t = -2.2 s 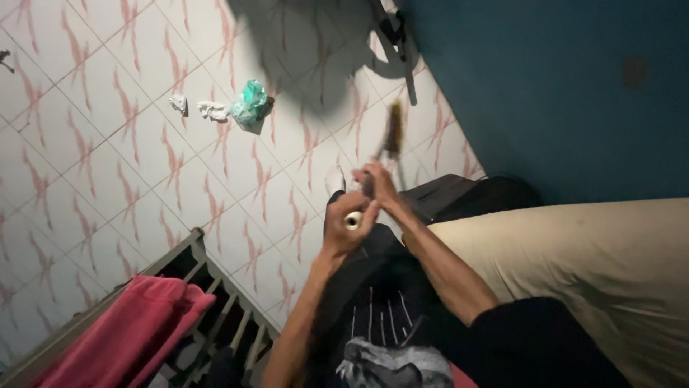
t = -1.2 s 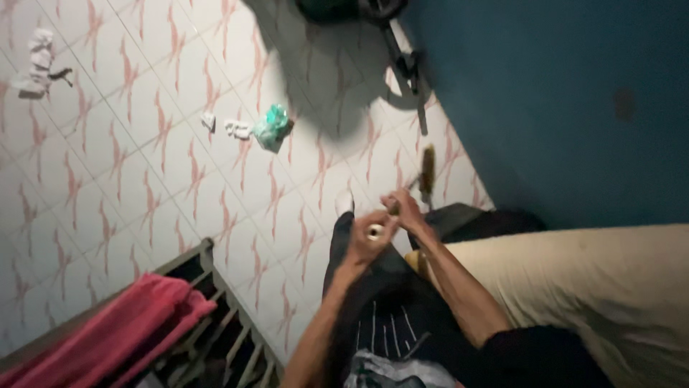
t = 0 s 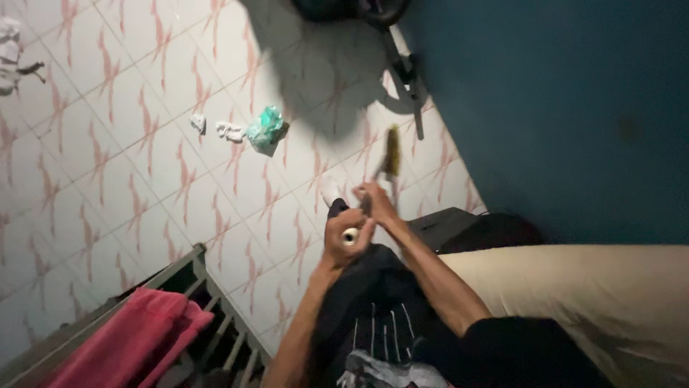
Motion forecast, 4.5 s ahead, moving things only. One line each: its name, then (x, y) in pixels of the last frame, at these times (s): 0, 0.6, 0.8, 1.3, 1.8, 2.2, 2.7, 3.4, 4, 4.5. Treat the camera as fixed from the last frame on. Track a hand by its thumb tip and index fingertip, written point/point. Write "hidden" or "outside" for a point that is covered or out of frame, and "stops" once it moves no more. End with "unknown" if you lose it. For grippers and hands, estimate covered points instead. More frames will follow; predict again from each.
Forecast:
long-handled broom with yellow bristles: (369, 192) (321, 135) (370, 119) (367, 104) (354, 105) (290, 90) (328, 50) (281, 23) (304, 38) (263, 22)
left hand: (371, 221)/(360, 231) (290, 156)/(291, 169) (343, 117)/(347, 126) (339, 109)/(340, 122) (329, 109)/(327, 119) (279, 98)/(281, 111) (304, 45)/(315, 50) (261, 3)/(271, 14) (282, 23)/(289, 34) (228, 18)/(243, 30)
right hand: (355, 195)/(359, 191) (304, 147)/(317, 154) (367, 125)/(373, 128) (362, 114)/(367, 116) (346, 128)/(352, 125) (279, 120)/(293, 120) (322, 74)/(327, 70) (271, 59)/(285, 63) (294, 60)/(306, 63) (260, 48)/(266, 51)

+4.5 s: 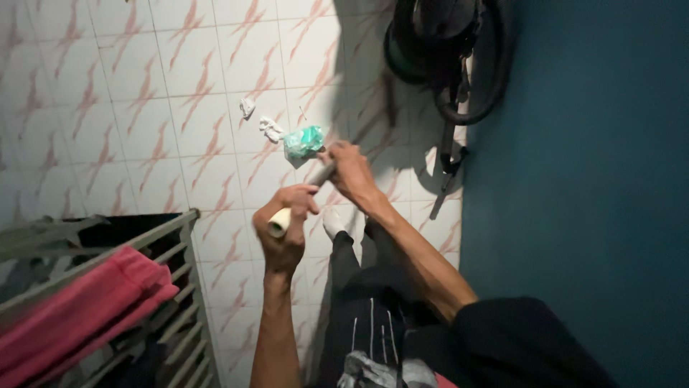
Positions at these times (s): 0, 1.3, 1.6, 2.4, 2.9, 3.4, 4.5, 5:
long-handled broom with yellow bristles: (334, 165) (366, 232) (314, 230) (293, 268) (267, 266) (243, 248) (260, 188) (209, 177)
left hand: (300, 197)/(308, 205) (352, 264)/(351, 265) (313, 272)/(311, 271) (253, 319)/(252, 323) (270, 321)/(267, 324) (229, 299)/(192, 266) (287, 165)/(289, 171) (257, 146)/(252, 157)
right hand: (323, 158)/(328, 158) (356, 221)/(359, 217) (319, 214)/(322, 219) (309, 249)/(316, 243) (277, 257)/(279, 246) (243, 246)/(247, 240) (233, 165)/(258, 186) (164, 156)/(222, 178)

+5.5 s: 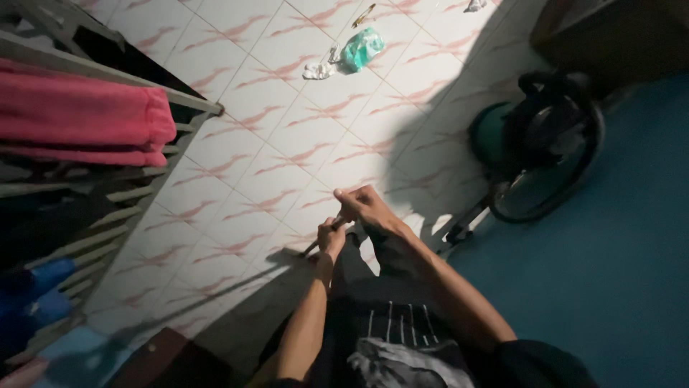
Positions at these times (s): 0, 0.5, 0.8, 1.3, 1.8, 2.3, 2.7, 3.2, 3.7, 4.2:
long-handled broom with yellow bristles: (333, 227) (375, 155) (351, 191) (280, 240) (331, 99) (283, 83) (229, 149) (244, 9) (197, 80) (223, 19)
left hand: (342, 214)/(339, 218) (398, 150)/(389, 149) (381, 186)/(378, 176) (296, 221)/(289, 225) (361, 102)/(354, 105) (321, 86)/(308, 103) (252, 152)/(247, 157) (289, 31)/(283, 34) (245, 88)/(240, 105) (274, 51)/(273, 53)
right hand: (339, 189)/(351, 213) (366, 194)/(387, 211) (383, 222)/(395, 252) (277, 218)/(294, 234) (322, 110)/(347, 127) (308, 15)/(337, 60) (211, 111)/(219, 128) (191, 11)/(226, 49) outside/(199, 28) outside

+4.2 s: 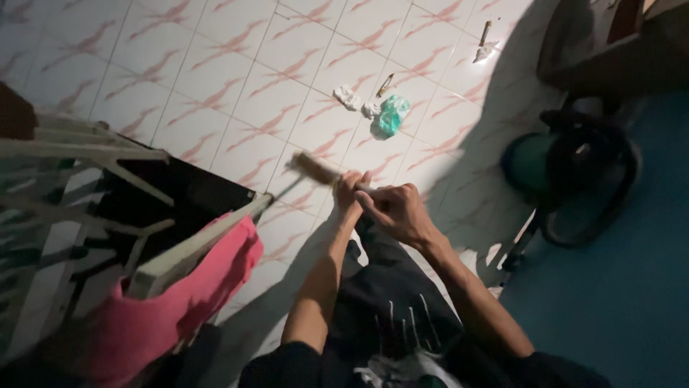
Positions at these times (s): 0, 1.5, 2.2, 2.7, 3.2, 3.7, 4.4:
long-handled broom with yellow bristles: (351, 185) (396, 97) (355, 154) (444, 208) (530, 297) (550, 365) (566, 324)
left hand: (370, 181)/(367, 181) (412, 105)/(395, 117) (375, 156)/(359, 160) (496, 220)/(473, 228) (565, 275)/(556, 279) (581, 362)/(582, 358) (607, 344)/(612, 348)
right hand: (363, 197)/(372, 203) (422, 110)/(432, 141) (342, 179)/(352, 200) (423, 195)/(423, 196) (500, 274)/(500, 282) (522, 345)/(524, 348) (530, 300)/(526, 298)

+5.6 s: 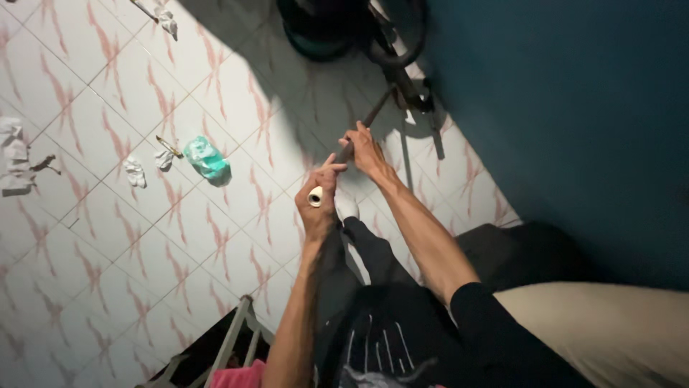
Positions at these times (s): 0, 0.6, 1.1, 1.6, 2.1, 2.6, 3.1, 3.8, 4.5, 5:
long-handled broom with yellow bristles: (353, 143) (331, 137) (322, 147) (279, 173) (283, 178) (341, 158) (270, 195) (373, 188) (256, 219) (400, 213)
left hand: (331, 173)/(339, 186) (288, 169)/(299, 176) (284, 187)/(294, 199) (245, 218)/(256, 226) (216, 244)/(233, 253) (315, 186)/(322, 193) (274, 229)/(273, 240) (359, 224)/(358, 227) (231, 277)/(234, 288) (391, 239)/(386, 235)
right hand: (342, 142)/(348, 142) (327, 133)/(330, 134) (319, 150)/(324, 151) (272, 173)/(279, 173) (269, 179)/(279, 178) (336, 153)/(344, 149) (256, 195)/(264, 192) (361, 180)/(370, 179) (241, 218)/(257, 213) (387, 211)/(392, 201)

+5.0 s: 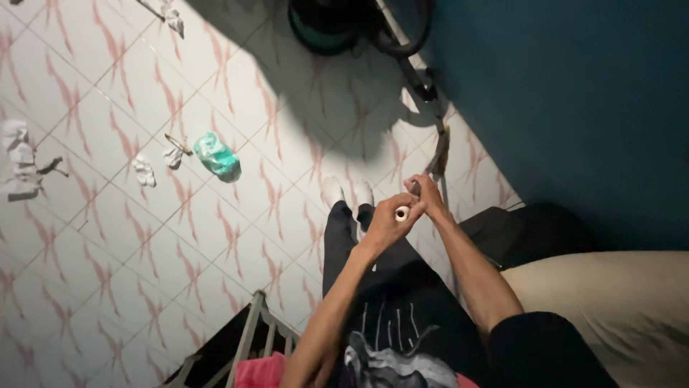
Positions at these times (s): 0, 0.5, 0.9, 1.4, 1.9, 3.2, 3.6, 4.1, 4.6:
long-handled broom with yellow bristles: (419, 186) (321, 194) (384, 209) (507, 205) (420, 209) (367, 234) (256, 230) (296, 201) (231, 176)
left hand: (421, 204)/(414, 202) (346, 227)/(335, 236) (424, 260)/(406, 274) (525, 217)/(519, 223) (448, 242)/(445, 255) (412, 268)/(401, 281) (305, 271)/(297, 283) (278, 251)/(278, 262) (225, 204)/(227, 218)
right hand: (401, 190)/(405, 180) (301, 191)/(305, 191) (350, 202)/(360, 203) (476, 201)/(484, 201) (385, 209)/(394, 212) (353, 227)/(350, 222) (253, 216)/(258, 219) (297, 188)/(303, 180) (252, 180)/(241, 165)

